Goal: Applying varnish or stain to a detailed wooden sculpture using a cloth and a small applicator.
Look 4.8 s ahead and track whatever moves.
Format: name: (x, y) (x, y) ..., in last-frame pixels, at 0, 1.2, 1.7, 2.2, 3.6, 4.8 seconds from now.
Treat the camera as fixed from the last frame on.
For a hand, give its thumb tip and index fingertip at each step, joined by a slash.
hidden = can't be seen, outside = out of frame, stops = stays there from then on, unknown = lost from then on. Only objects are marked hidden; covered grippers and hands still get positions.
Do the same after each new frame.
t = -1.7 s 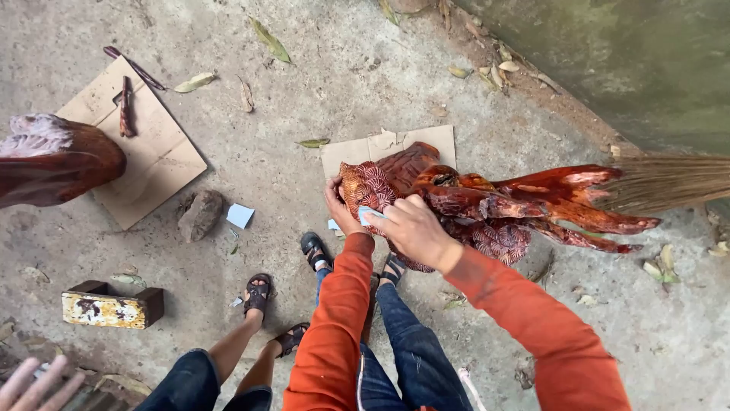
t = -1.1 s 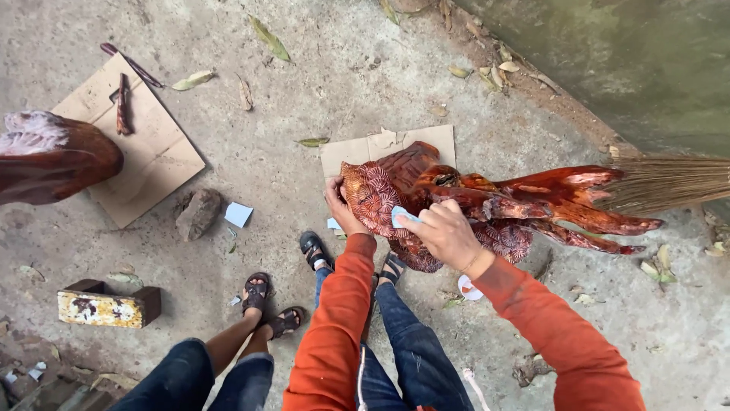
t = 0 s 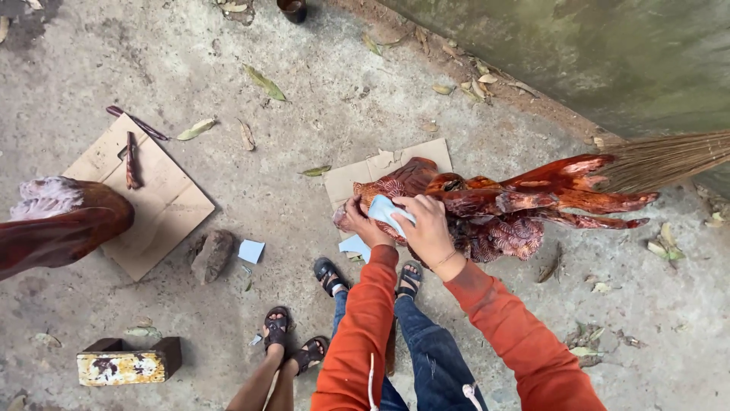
folded light blue sanding pad: (389, 212) (394, 210) (401, 213) (396, 206) (393, 183) (391, 174)
right hand: (391, 215)/(393, 202) (393, 224)/(398, 223) (394, 220)/(403, 215) (392, 209)/(403, 208) (388, 196)/(401, 187) (383, 184)/(396, 179)

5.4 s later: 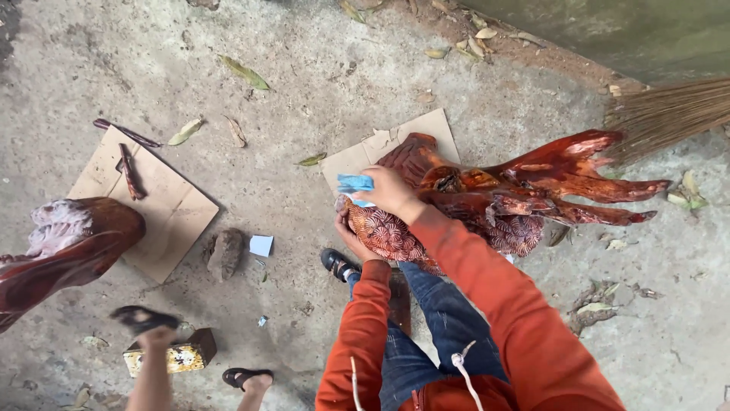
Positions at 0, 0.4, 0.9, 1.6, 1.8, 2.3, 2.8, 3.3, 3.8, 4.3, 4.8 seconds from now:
folded light blue sanding pad: (356, 186) (352, 190) (372, 193) (367, 185) (393, 195) (371, 185) (452, 248) (420, 252) (417, 240) (396, 254) (377, 262)
left hand: (350, 219)/(347, 210) (349, 220)/(348, 212) (350, 223)/(347, 214) (354, 220)/(351, 210) (352, 220)/(349, 210) (354, 217)/(350, 210) (317, 254)/(307, 240) (172, 319)/(168, 300) (152, 254)/(150, 232) (297, 184)/(316, 160) (347, 239)/(406, 233)
right hand: (355, 197)/(365, 186) (352, 201)/(356, 186) (367, 208)/(378, 198) (361, 199)/(375, 188) (385, 209)/(399, 205) (365, 198)/(377, 187) (439, 252)/(450, 256) (413, 247)/(411, 265) (412, 236)/(409, 251) (393, 247)/(387, 265) (376, 249)/(367, 265)

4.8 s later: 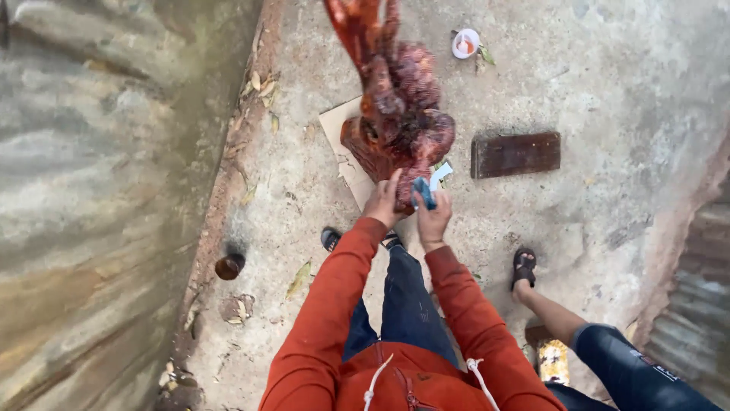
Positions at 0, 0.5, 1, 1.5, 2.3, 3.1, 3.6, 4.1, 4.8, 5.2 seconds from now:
folded light blue sanding pad: (424, 193) (424, 174) (419, 167) (367, 245) (382, 208) (379, 203) (373, 193) (375, 201) (374, 200) (378, 209)
left hand: (407, 216)/(401, 168) (414, 214)/(399, 172) (410, 209)/(388, 167) (368, 243)/(373, 241) (385, 205)/(382, 207) (385, 199)/(384, 203) (380, 188)/(378, 191) (382, 194)/(382, 201) (381, 195)/(384, 201) (385, 202)/(387, 208)
right hand: (413, 193)/(427, 200) (408, 177)/(424, 182) (408, 169)/(422, 175) (389, 260)/(371, 240) (388, 171)/(388, 176) (382, 178)/(384, 185) stops

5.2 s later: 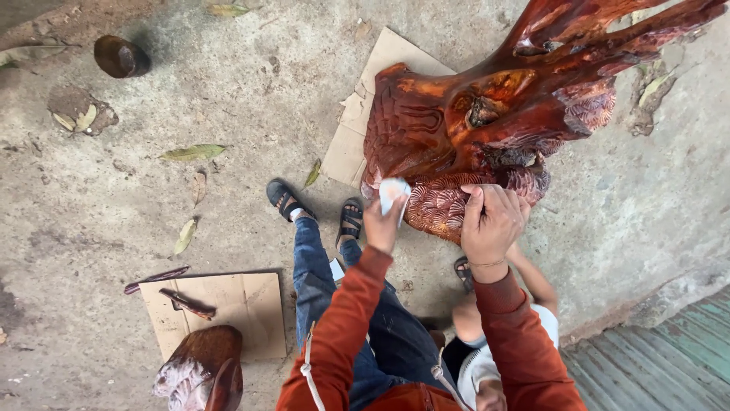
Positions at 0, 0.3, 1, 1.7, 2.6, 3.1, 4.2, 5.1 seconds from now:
folded light blue sanding pad: (394, 195) (396, 196) (406, 197) (400, 217) (404, 205) (405, 220) (388, 204) (396, 197)
left hand: (410, 197)/(402, 203) (410, 193)/(404, 198) (420, 197)/(408, 206) (416, 211)/(405, 221) (415, 201)/(406, 206) (417, 216)/(408, 219) (403, 201)/(391, 200) (411, 195)/(399, 193)

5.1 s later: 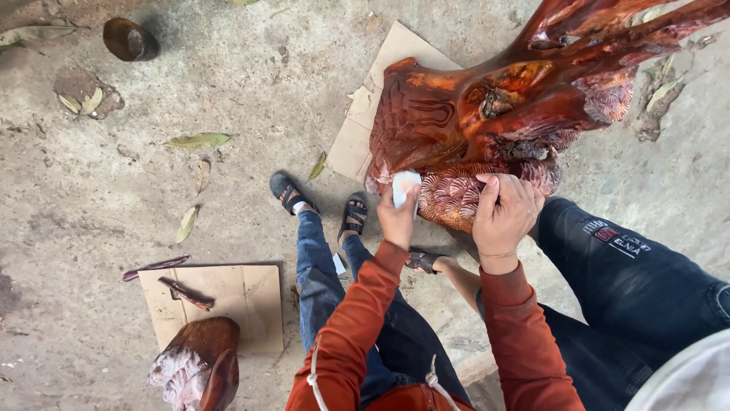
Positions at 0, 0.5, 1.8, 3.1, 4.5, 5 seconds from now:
folded light blue sanding pad: (405, 188) (407, 184) (403, 182) (389, 194) (397, 218) (412, 180)
left hand: (421, 187)/(409, 185) (422, 186)/(413, 191) (420, 184)/(410, 184) (405, 191)/(396, 186) (410, 213)/(394, 200) (423, 189)/(411, 182)
right hand: (494, 181)/(478, 186) (493, 179)/(478, 184) (493, 179)/(478, 183) (692, 226)/(673, 251) (515, 172)/(500, 173) (515, 173)/(498, 174)

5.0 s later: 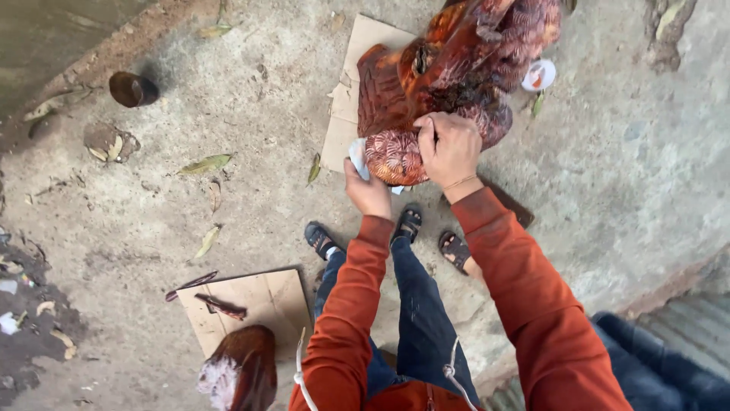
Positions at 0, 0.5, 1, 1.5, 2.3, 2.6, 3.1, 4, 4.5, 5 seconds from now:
folded light blue sanding pad: (359, 158) (363, 178) (362, 174) (369, 182) (363, 171) (360, 170) (369, 177) (412, 194) (372, 187) (359, 181)
left hand: (371, 163)/(359, 159) (372, 171)/(361, 174) (374, 172)/(360, 176) (378, 173)/(362, 175) (375, 167)/(362, 170) (370, 167)/(360, 169) (383, 171)/(370, 173) (415, 189)/(404, 188) (374, 176)/(361, 181) (369, 177)/(355, 177)

